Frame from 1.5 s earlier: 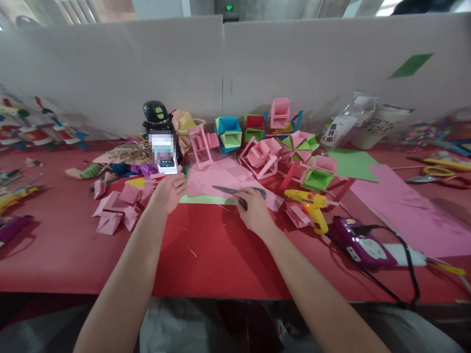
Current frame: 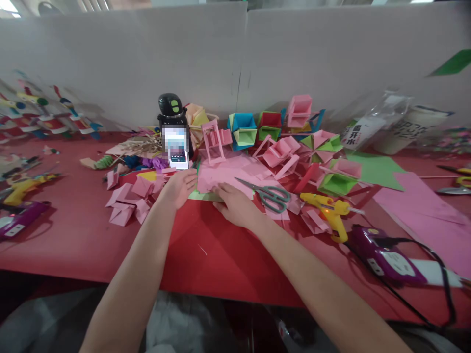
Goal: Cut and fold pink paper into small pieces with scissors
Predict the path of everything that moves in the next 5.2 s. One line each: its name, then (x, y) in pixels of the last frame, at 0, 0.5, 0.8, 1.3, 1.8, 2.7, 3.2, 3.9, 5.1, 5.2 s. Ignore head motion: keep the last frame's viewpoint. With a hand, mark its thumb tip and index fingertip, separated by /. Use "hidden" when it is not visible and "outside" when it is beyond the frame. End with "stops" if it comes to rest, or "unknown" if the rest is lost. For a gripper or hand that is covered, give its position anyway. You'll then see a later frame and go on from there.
small folded pink paper piece: (142, 210) (142, 210) (142, 210) (142, 210) (142, 210) (147, 208) (157, 198) (176, 196) (179, 187) (179, 187)
small folded pink paper piece: hidden hidden hidden hidden hidden hidden hidden hidden (139, 205) (149, 203)
left hand: (195, 172)/(198, 171) (188, 195)/(189, 184) (170, 223)/(169, 207) (137, 189)/(138, 182) (107, 196)/(111, 198) (151, 220)/(137, 201) (164, 203)/(158, 183) (186, 206)/(176, 188) (138, 189)/(147, 184) (143, 189)/(150, 183)
right hand: (216, 204)/(211, 193) (220, 198)/(214, 191) (218, 201)/(213, 193) (220, 200)/(215, 195) (221, 199)/(217, 198) (221, 200)/(217, 200) (221, 200)/(217, 201) (218, 202)/(214, 203) stops

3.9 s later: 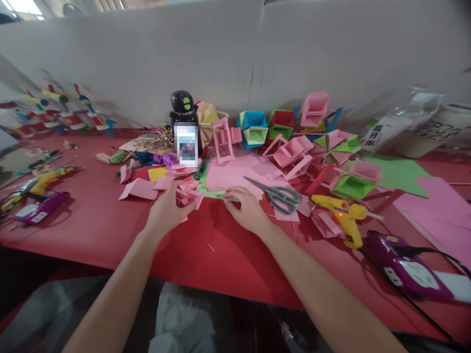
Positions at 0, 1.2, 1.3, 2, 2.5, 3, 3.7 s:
small folded pink paper piece: hidden (150, 200) (160, 198) hidden hidden hidden hidden
left hand: (195, 203)/(185, 184) (150, 184)/(158, 179) (154, 184)/(161, 179) unknown
right hand: (226, 200)/(222, 201) (227, 201)/(222, 202) (227, 201)/(222, 202) (236, 194)/(233, 192) (237, 197)/(234, 194) (236, 197)/(233, 192) (232, 190)/(237, 177)

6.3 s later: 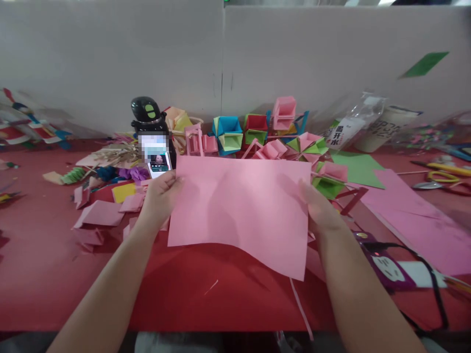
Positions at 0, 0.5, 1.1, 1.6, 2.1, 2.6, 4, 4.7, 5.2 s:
large pink paper sheet: (240, 208) (235, 207) (227, 218) (227, 211) (236, 220) (237, 221) (236, 222) (230, 231) (228, 233)
left hand: (188, 179)/(189, 176) (193, 180)/(194, 176) (227, 210)/(222, 181) (214, 198)/(208, 175) (216, 197)/(214, 184) (211, 191)/(207, 187) (211, 194)/(208, 188) (212, 195)/(206, 191) (215, 196)/(208, 192)
right hand: (288, 176)/(273, 180) (282, 186)/(261, 185) (222, 213)/(225, 175) (242, 194)/(242, 174) (238, 203)/(243, 187) (238, 205)/(242, 188) (240, 207)/(242, 190) (247, 191)/(253, 200) (252, 185)/(253, 195)

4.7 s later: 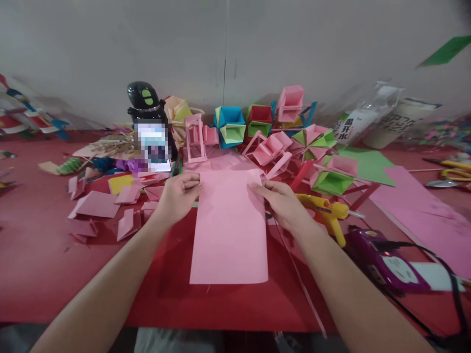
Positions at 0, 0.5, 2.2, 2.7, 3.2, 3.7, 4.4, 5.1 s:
large pink paper sheet: (230, 226) (227, 228) (225, 217) (224, 208) (223, 203) (223, 202) (231, 210) (236, 272)
left hand: (211, 187)/(206, 183) (215, 188)/(207, 184) (205, 181)/(202, 176) (200, 178)/(195, 174) (196, 175)/(191, 172) (193, 174)/(190, 173) (195, 185)/(196, 172) (219, 210)/(215, 217)
right hand: (249, 183)/(255, 194) (255, 177)/(255, 188) (248, 185)/(260, 203) (247, 184)/(265, 202) (246, 186)/(263, 203) (248, 185)/(258, 201) (247, 190)/(259, 204) (237, 229)/(247, 236)

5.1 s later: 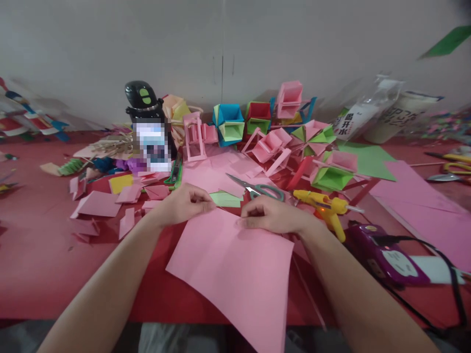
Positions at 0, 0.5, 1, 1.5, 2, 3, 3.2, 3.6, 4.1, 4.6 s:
large pink paper sheet: (235, 268) (216, 236) (219, 220) (217, 227) (216, 235) (224, 217) (223, 223) (223, 211) (232, 270) (235, 263)
left hand: (218, 208)/(215, 214) (198, 192)/(199, 195) (191, 189)/(188, 195) (219, 192)/(222, 197) (222, 198)/(226, 200) (190, 185)/(189, 190) (193, 187)/(193, 192) (199, 174)/(199, 176) (220, 194)/(217, 199) (228, 197)/(227, 200)
right hand: (237, 226)/(247, 233) (241, 208)/(251, 217) (249, 180)/(258, 192) (246, 184)/(251, 196) (236, 199)/(233, 203) (255, 186)/(253, 192) (249, 198)/(247, 202) (249, 193)/(248, 196) (238, 201)/(240, 206) (238, 201)/(238, 207)

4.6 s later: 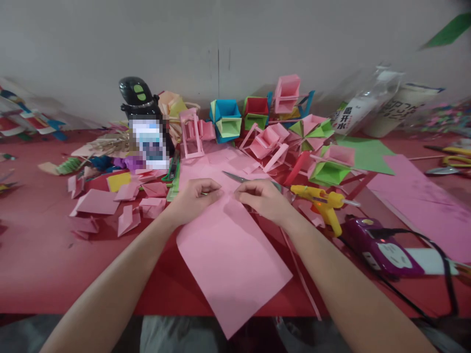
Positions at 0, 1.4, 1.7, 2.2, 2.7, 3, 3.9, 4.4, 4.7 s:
large pink paper sheet: (232, 257) (185, 200) (187, 196) (201, 208) (185, 176) (183, 175) (244, 186) (223, 200) (211, 211)
left hand: (225, 193)/(224, 196) (157, 160)/(148, 155) (167, 162)/(164, 160) (174, 162)/(171, 159) (142, 149)/(135, 150) (162, 154)/(156, 155) (220, 186)/(220, 170) (205, 181)/(203, 173) (183, 189)/(181, 157)
right hand: (235, 196)/(235, 202) (247, 205)/(250, 207) (242, 178)/(235, 172) (238, 192)/(239, 196) (256, 174)/(253, 179) (233, 193)/(230, 179) (254, 170)/(253, 171) (246, 172)/(244, 173) (249, 188)/(247, 183)

